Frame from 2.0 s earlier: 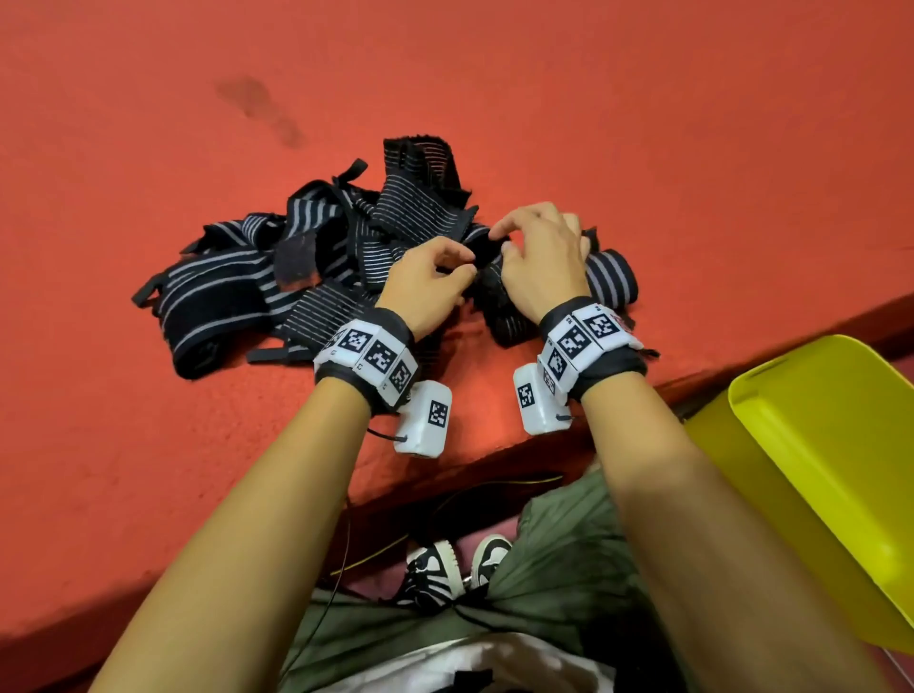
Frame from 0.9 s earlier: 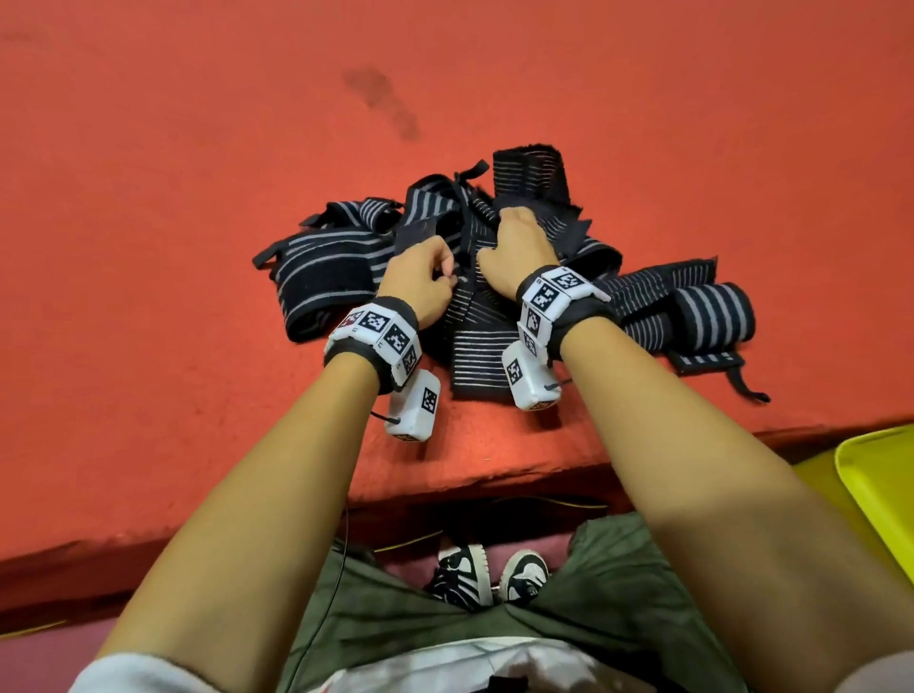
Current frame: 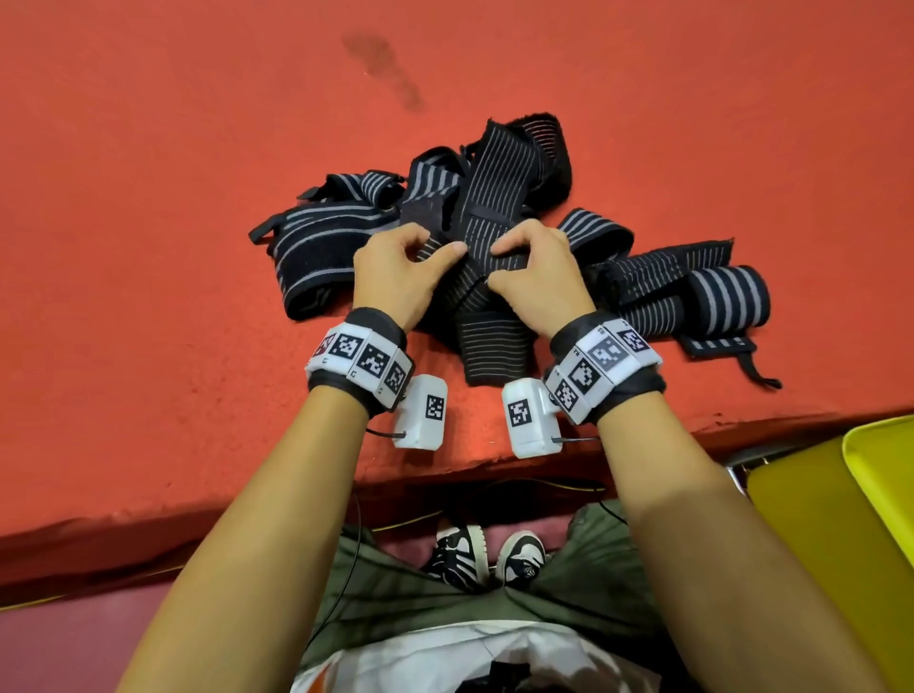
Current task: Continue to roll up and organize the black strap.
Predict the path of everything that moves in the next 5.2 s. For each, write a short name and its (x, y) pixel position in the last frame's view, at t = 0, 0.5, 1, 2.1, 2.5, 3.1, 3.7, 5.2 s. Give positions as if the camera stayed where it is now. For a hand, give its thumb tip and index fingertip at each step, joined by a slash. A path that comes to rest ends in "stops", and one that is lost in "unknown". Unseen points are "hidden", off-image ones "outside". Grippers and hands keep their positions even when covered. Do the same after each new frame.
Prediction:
black pinstriped strap: (474, 272) (490, 269) (479, 277) (480, 335) (473, 345) (455, 323) (468, 305) (464, 311)
left hand: (458, 241)/(433, 262) (474, 227)/(477, 231) (451, 241)/(477, 226) (479, 308)/(491, 279) (474, 313)/(455, 308) (438, 298)/(431, 342) (389, 300)/(391, 247) (445, 287)/(424, 287)
right hand: (493, 278)/(494, 254) (503, 282)/(523, 197) (484, 269)/(492, 243) (478, 287)/(490, 278) (470, 303)/(484, 281) (464, 331)/(456, 293) (512, 287)/(528, 247) (478, 300)/(485, 286)

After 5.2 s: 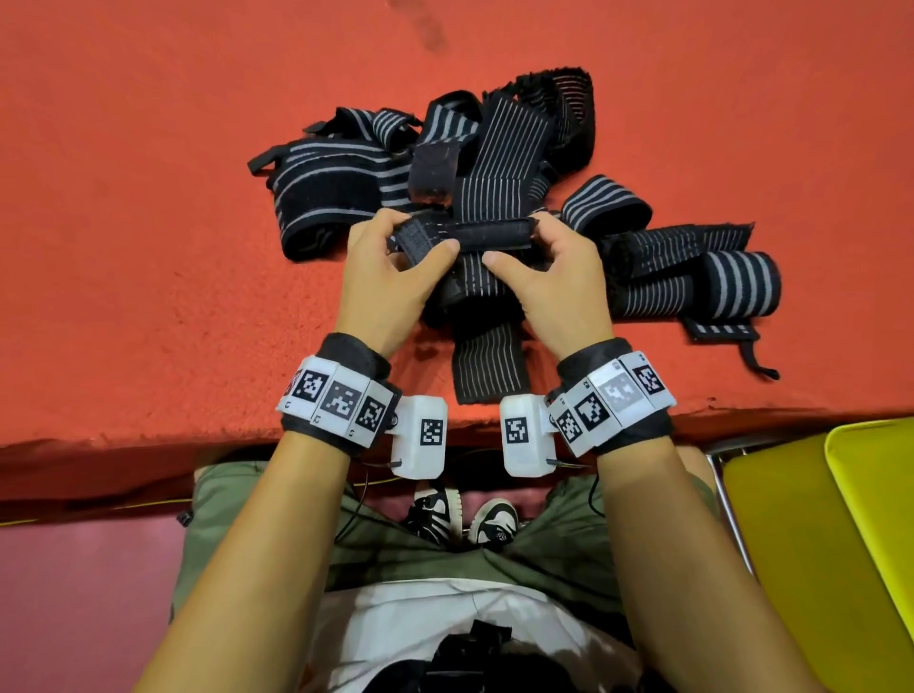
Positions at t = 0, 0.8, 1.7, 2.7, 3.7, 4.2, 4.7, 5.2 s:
black pinstriped strap: (474, 264) (475, 277) (478, 270) (484, 262) (485, 267) (491, 258) (490, 255) (492, 243)
left hand: (457, 238)/(435, 236) (466, 257)/(464, 233) (456, 234)/(450, 217) (469, 215)/(478, 223) (465, 220)/(466, 197) (470, 226)/(470, 214) (467, 225)/(474, 201) (465, 229)/(471, 225)
right hand: (489, 257)/(497, 244) (505, 248)/(494, 237) (510, 244)/(496, 232) (513, 225)/(501, 224) (510, 222)/(491, 212) (511, 209)/(513, 253) (513, 220)/(503, 212) (520, 237)/(512, 209)

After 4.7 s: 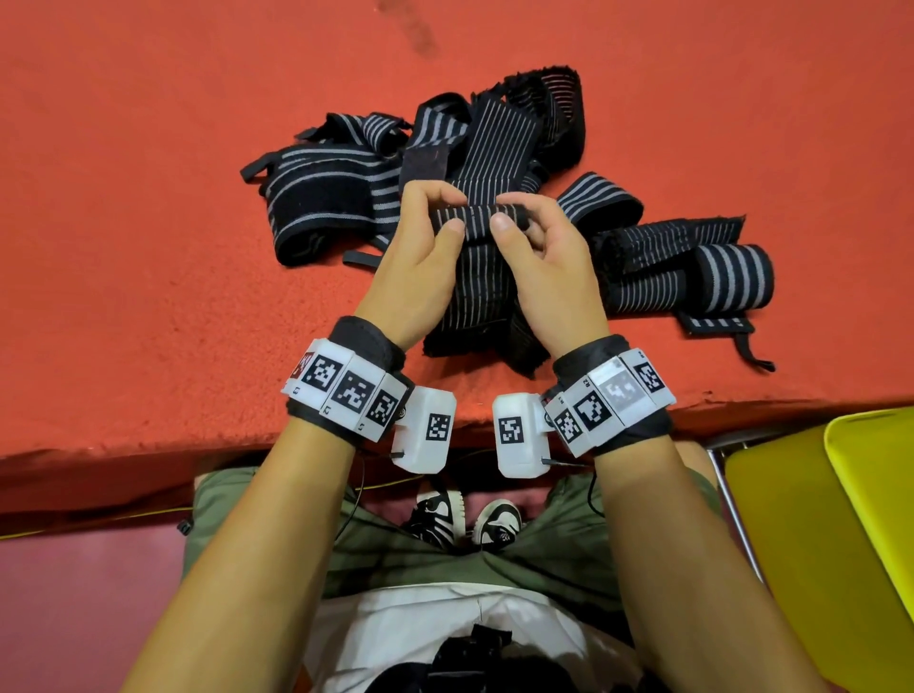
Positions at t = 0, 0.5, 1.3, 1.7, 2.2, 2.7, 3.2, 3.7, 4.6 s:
black pinstriped strap: (480, 254) (482, 242) (483, 223) (481, 216) (476, 216) (478, 219) (487, 218) (489, 230) (481, 225)
left hand: (456, 225)/(462, 201) (454, 229)/(460, 225) (461, 227)/(461, 214) (451, 232)/(469, 201) (460, 208)/(455, 193) (461, 238)/(466, 195) (465, 206)/(471, 197) (468, 215)/(473, 192) (463, 197)/(455, 196)
right hand: (501, 219)/(491, 211) (509, 235)/(501, 208) (499, 216)/(498, 215) (499, 212)/(494, 225) (495, 228)/(489, 191) (501, 210)/(491, 216) (518, 204)/(503, 180) (513, 202)/(500, 183) (508, 217)/(488, 211)

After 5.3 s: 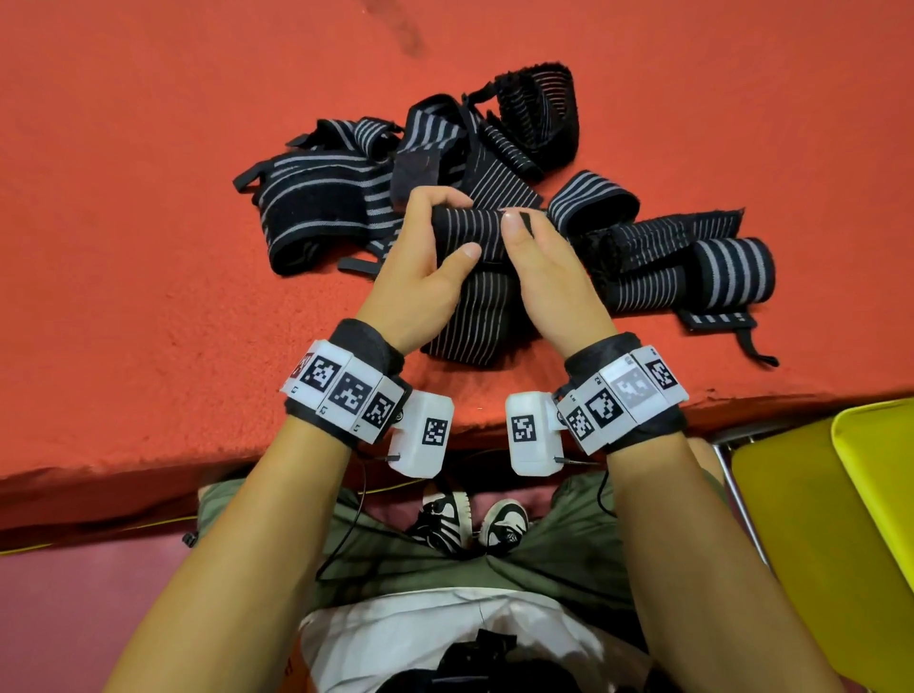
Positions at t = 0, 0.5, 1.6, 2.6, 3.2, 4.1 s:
black pinstriped strap: (476, 236) (478, 230) (481, 237) (623, 178) (688, 181) hidden
left hand: (472, 247)/(467, 209) (460, 220)/(455, 209) (473, 239)/(467, 214) (618, 205)/(609, 159) (667, 192)/(671, 153) (629, 166)/(637, 157)
right hand: (508, 214)/(488, 220) (506, 216)/(487, 205) (501, 242)/(496, 208) (639, 188)/(629, 141) (720, 176)/(698, 156) (661, 170)/(639, 160)

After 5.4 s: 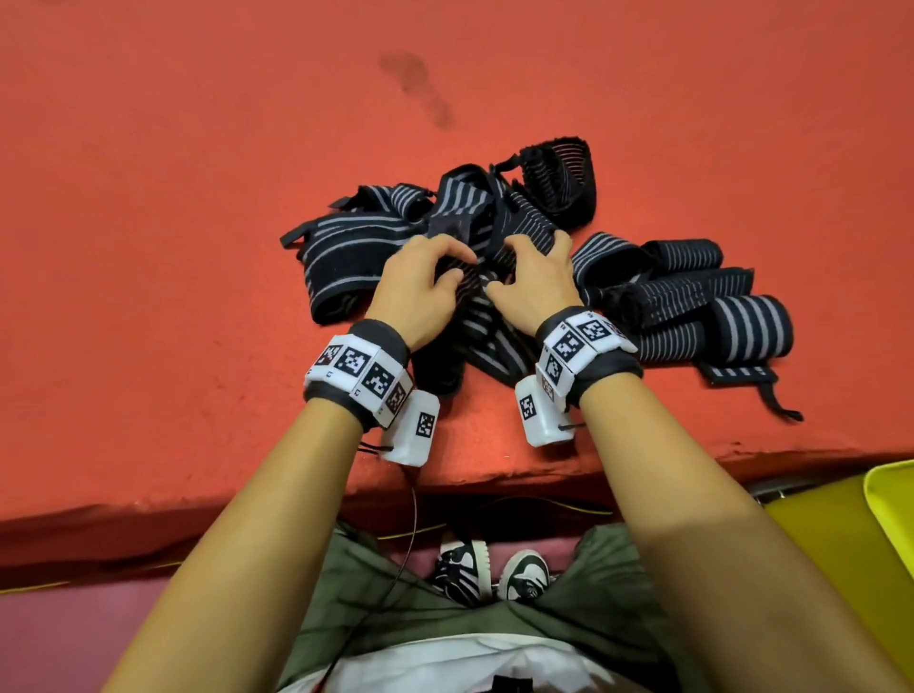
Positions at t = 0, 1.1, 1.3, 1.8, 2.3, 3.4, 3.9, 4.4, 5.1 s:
black pinstriped strap: (483, 293) (476, 316) (470, 333) (499, 348) (495, 344) (496, 346) (488, 342) (506, 330) (502, 330)
left hand: (455, 271)/(472, 258) (467, 321)/(467, 291) (457, 329)/(462, 305) (475, 337)/(483, 307) (452, 296)/(470, 286) (473, 290)/(479, 288) (463, 273)/(462, 284) (481, 268)/(476, 270) (484, 284)/(486, 269)
right hand: (494, 283)/(508, 245) (482, 334)/(472, 305) (483, 353)/(483, 349) (497, 330)/(501, 333) (529, 300)/(517, 280) (504, 301)/(502, 301) (495, 304)/(512, 298) (531, 270)/(548, 286) (525, 285)/(536, 265)

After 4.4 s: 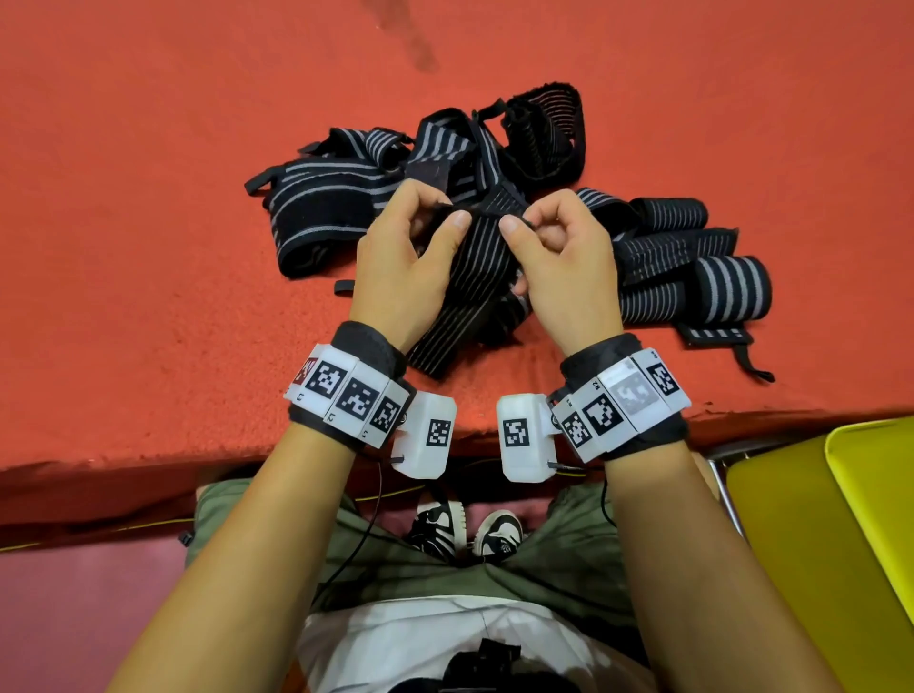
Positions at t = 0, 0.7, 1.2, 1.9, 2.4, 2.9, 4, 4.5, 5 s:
left hand: (457, 215)/(451, 217) (460, 232)/(462, 216) (460, 243)/(462, 212) (459, 233)/(462, 217) (445, 232)/(470, 219) (459, 223)/(466, 219) (455, 220)/(462, 238) (454, 197)/(464, 221) (451, 211)/(449, 201)
right hand: (511, 220)/(527, 236) (504, 236)/(516, 215) (506, 249)/(510, 231) (505, 240)/(503, 226) (511, 217)/(491, 243) (509, 233)/(498, 224) (503, 243)/(504, 206) (510, 232)/(499, 211) (505, 219)/(489, 235)

